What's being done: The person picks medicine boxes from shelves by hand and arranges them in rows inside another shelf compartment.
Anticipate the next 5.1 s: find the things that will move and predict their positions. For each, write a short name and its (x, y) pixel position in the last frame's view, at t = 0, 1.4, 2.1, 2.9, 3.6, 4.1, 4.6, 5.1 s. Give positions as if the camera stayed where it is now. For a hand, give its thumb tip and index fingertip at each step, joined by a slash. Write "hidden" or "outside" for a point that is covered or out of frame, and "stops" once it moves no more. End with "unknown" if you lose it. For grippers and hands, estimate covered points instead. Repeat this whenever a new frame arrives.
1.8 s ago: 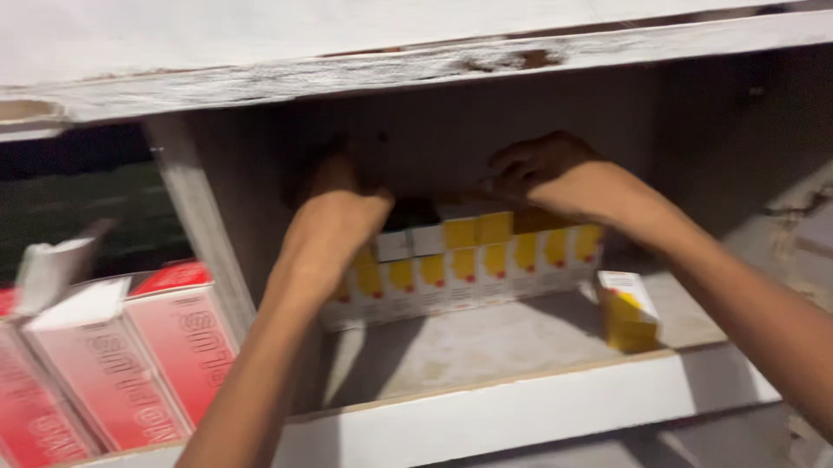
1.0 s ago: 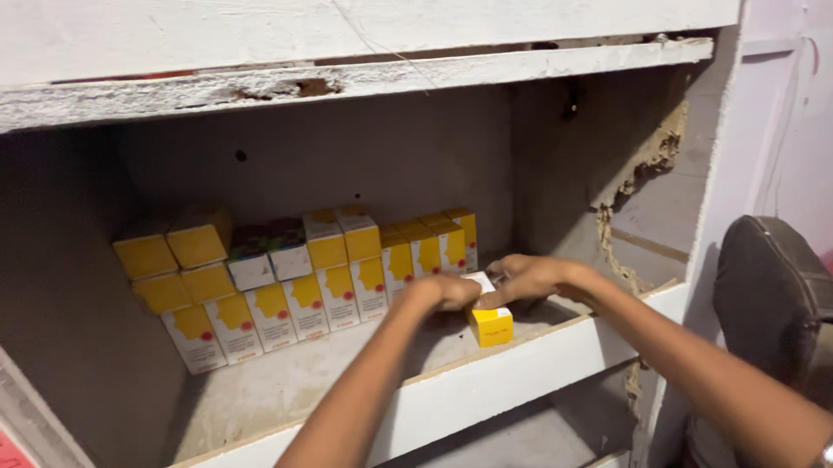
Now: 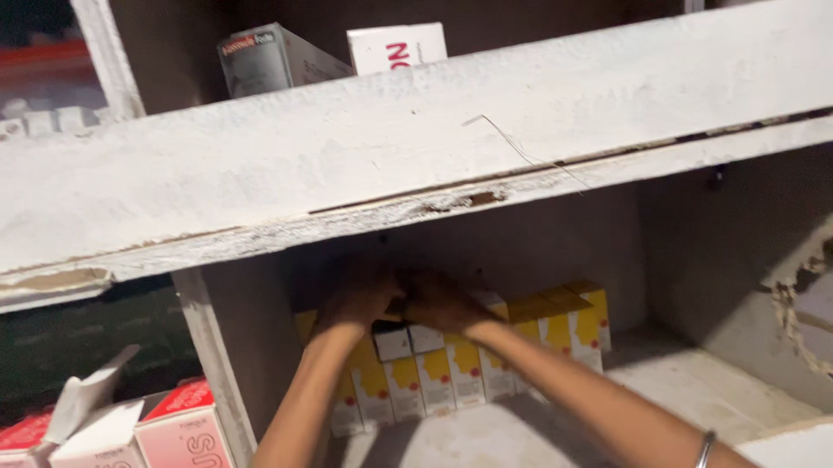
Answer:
yellow and white medicine box: (393, 304) (379, 313) stops
yellow and white medicine box: (596, 315) (596, 315) (605, 319) (494, 273) (428, 299) (415, 294) (408, 301) (414, 303)
yellow and white medicine box: (583, 334) (583, 334) (590, 351) (426, 293) (357, 279) (356, 278) (348, 275) (433, 270)
left hand: (400, 285)/(395, 285) (610, 333)/(591, 282) (599, 374)/(581, 289) (434, 315)/(413, 243) (384, 286)/(322, 248) (377, 293)/(319, 251) (378, 282)/(328, 258) (459, 288)/(421, 239)
right hand: (389, 306)/(383, 293) (636, 333)/(616, 284) (616, 338)/(586, 288) (497, 246)/(504, 248) (406, 270)/(408, 282) (403, 326)/(400, 271) (427, 313)/(411, 275) (460, 308)/(462, 233)

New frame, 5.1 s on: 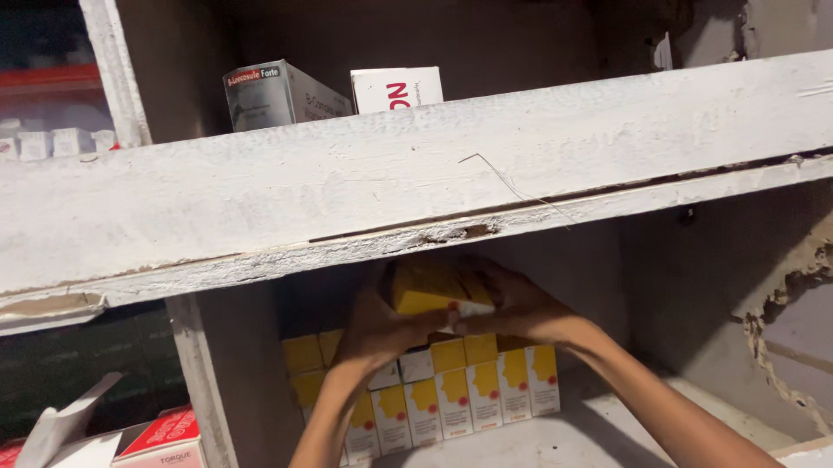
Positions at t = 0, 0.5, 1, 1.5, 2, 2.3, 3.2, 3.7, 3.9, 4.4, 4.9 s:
yellow and white medicine box: (424, 292) (467, 303) (446, 317) (451, 314) (426, 322) stops
yellow and white medicine box: (469, 291) (499, 308) (476, 309) stops
yellow and white medicine box: (514, 383) (514, 383) (514, 383) (514, 383) (514, 383) (515, 357) (416, 297) (353, 308) (356, 306) (326, 309) (293, 313)
yellow and white medicine box: (543, 378) (543, 378) (543, 378) (543, 378) (548, 374) (546, 360) (461, 279) (384, 303) (385, 300) (357, 303) (330, 306)
left hand: (454, 311)/(415, 262) (449, 312)/(439, 272) (454, 334)/(447, 298) (456, 320)/(459, 291) (519, 348)/(521, 313) (531, 375)/(523, 347) (402, 257)/(382, 244) (364, 272)/(344, 257) (367, 280)/(349, 256) (334, 293)/(327, 268) (440, 305)/(435, 272)
right hand: (453, 331)/(455, 256) (479, 325)/(505, 288) (482, 307)/(480, 302) (481, 313)/(492, 329) (544, 393)/(532, 328) (554, 402)/(540, 358) (463, 258)/(464, 261) (386, 266)/(393, 243) (383, 275)/(386, 254) (342, 315)/(341, 301) (474, 289)/(472, 279)

